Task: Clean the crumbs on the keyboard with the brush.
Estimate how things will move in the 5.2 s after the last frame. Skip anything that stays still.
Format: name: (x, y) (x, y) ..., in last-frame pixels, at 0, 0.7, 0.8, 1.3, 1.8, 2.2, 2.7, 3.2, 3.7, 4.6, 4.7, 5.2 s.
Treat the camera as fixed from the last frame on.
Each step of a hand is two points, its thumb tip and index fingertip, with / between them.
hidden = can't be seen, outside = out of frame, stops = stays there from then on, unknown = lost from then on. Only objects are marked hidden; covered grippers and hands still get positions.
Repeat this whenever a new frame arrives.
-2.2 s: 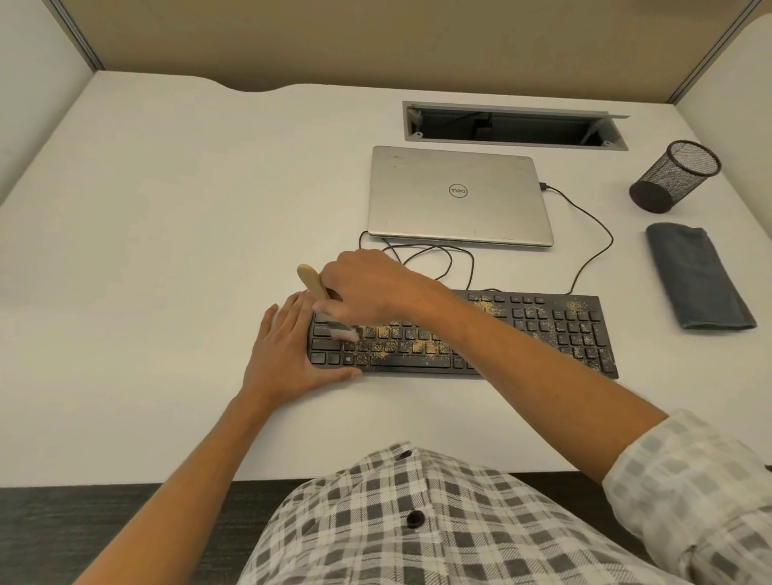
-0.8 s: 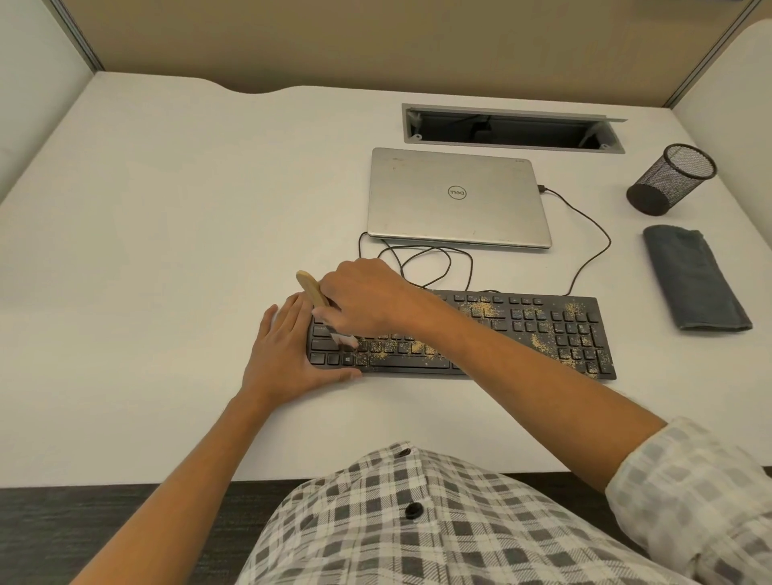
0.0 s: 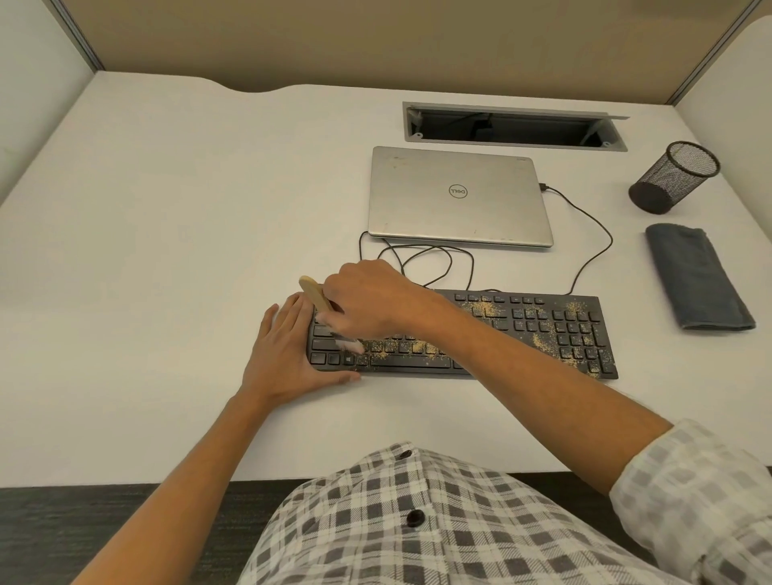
wooden-handled paintbrush: (328, 315) (327, 326) (335, 328) (331, 330) (345, 332) (334, 312) (342, 317) (351, 318) (404, 273) (460, 279) (458, 278) (405, 270)
left hand: (358, 372)/(319, 294) (318, 329)/(324, 309) (307, 326)/(322, 313) (301, 324)/(315, 300) (302, 323)/(316, 301) (302, 324)/(311, 293) (332, 365)/(307, 309) (340, 367)/(307, 308) (361, 369)/(314, 297) (371, 370)/(316, 289) stops
right hand: (317, 306)/(348, 309) (319, 319)/(345, 317) (324, 316)/(350, 315) (323, 324)/(355, 322) (335, 323)/(355, 321) (324, 311)/(359, 313) (332, 307)/(359, 308) (347, 302)/(367, 306) (401, 264)/(393, 268) (458, 267)/(449, 279) (457, 267)/(446, 275) (405, 262)/(399, 268)

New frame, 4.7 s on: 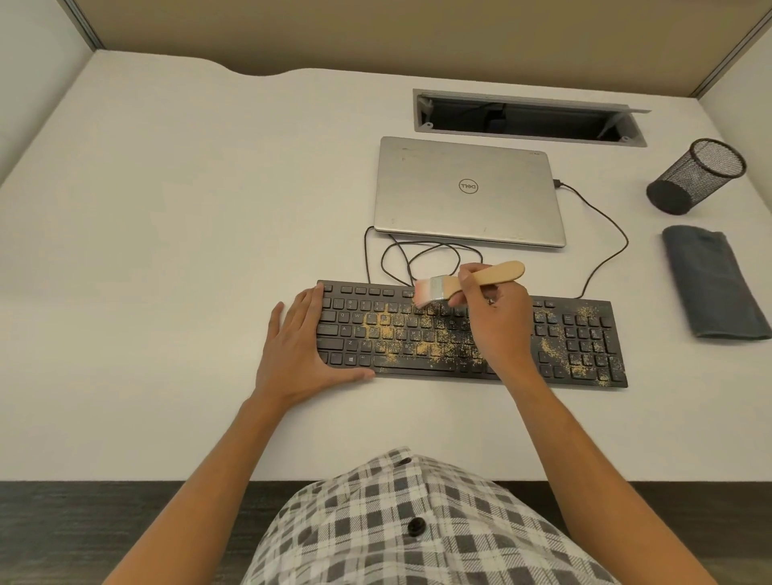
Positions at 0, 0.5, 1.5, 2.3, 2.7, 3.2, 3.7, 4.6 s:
wooden-handled paintbrush: (467, 281) (411, 270) (435, 274) (432, 268) (426, 259) (430, 268) (441, 263) (444, 260)
right hand: (466, 269)/(455, 278) (412, 262)/(406, 268) (430, 257)/(442, 275) (423, 261)/(449, 275) (416, 257)/(443, 267) (420, 258)/(446, 269) (432, 255)/(454, 269) (439, 253)/(463, 265)

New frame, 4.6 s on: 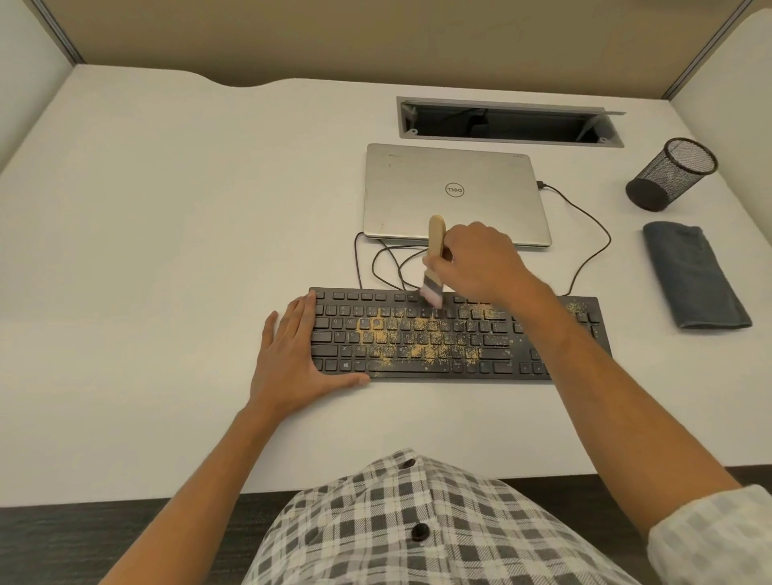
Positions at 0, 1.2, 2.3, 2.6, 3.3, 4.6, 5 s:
wooden-handled paintbrush: (434, 263) (436, 262) (425, 262) (431, 282) (526, 299) (540, 300) (510, 278)
left hand: (368, 376)/(311, 292) (368, 376)/(311, 293) (369, 376)/(314, 292) (368, 376)/(312, 292) (369, 374)/(312, 294) (422, 360)/(388, 308) (435, 372)/(397, 311)
right hand: (429, 256)/(453, 267) (426, 254)/(451, 268) (418, 252)/(425, 267) (424, 269)/(423, 286) (525, 298)/(526, 288) (543, 295)/(534, 289) (512, 265)/(501, 271)

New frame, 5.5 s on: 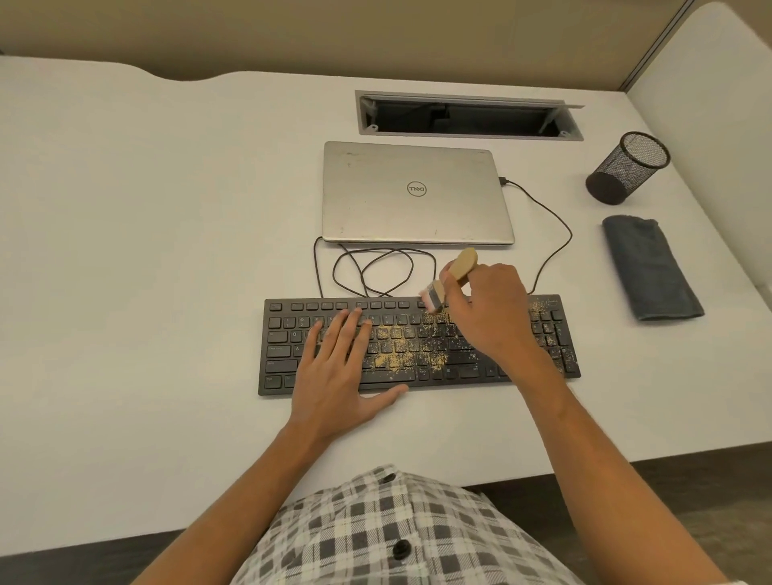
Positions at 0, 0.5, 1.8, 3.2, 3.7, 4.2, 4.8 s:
wooden-handled paintbrush: (449, 281) (436, 290) (466, 277) (450, 280) (462, 282) (474, 276) (521, 266)
right hand: (449, 269)/(453, 285) (431, 276)/(433, 292) (461, 264)/(471, 277) (440, 267)/(463, 277) (453, 267)/(470, 279) (469, 266)/(485, 278) (517, 257)/(517, 265)

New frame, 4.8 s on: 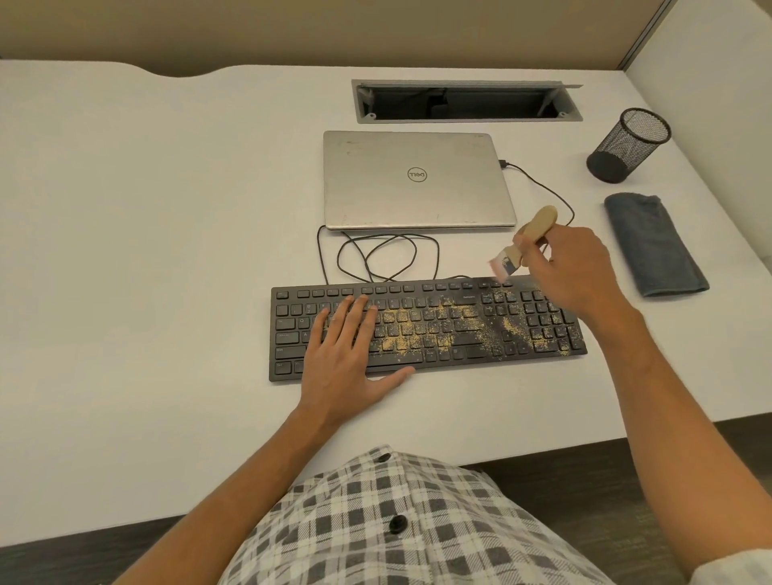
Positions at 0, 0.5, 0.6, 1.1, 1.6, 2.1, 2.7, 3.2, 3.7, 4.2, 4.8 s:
wooden-handled paintbrush: (523, 244) (509, 256) (511, 249) (514, 255) (531, 255) (524, 258) (398, 287) (333, 278) (324, 290) (321, 299) (324, 309)
left hand: (407, 362)/(364, 305) (407, 362)/(365, 306) (407, 363)/(365, 306) (407, 363)/(365, 306) (406, 363)/(364, 307) (382, 364)/(341, 310) (321, 373)/(266, 311) stops
right hand: (519, 235)/(520, 244) (501, 241)/(521, 259) (505, 237)/(524, 256) (513, 246)/(518, 257) (526, 245)/(536, 256) (520, 248)/(529, 262) (398, 278)/(388, 282) (326, 266)/(349, 287) (317, 276)/(345, 294) (305, 282)/(340, 294) (307, 293)/(341, 300)

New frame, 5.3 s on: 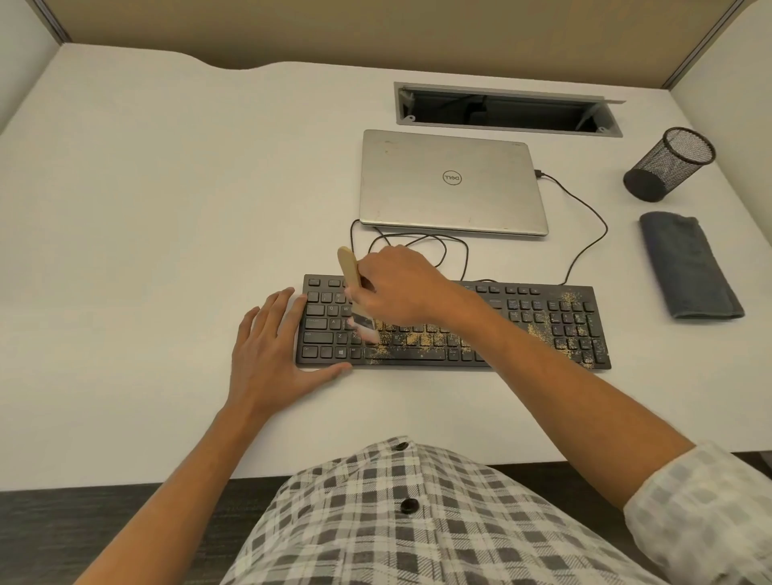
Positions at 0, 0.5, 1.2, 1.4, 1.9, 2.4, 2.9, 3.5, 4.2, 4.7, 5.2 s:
wooden-handled paintbrush: (357, 294) (342, 280) (334, 284) (334, 289) (338, 299) (346, 309) (355, 303) (351, 276) (365, 301) (365, 304) (361, 295)
right hand: (346, 278)/(378, 292) (334, 275)/(366, 291) (324, 272)/(350, 281) (320, 275)/(348, 283) (323, 279)/(353, 290) (331, 300)/(365, 307) (343, 293)/(377, 309) (344, 273)/(371, 289) (357, 286)/(390, 305) (361, 289)/(392, 306) (353, 280)/(386, 306)

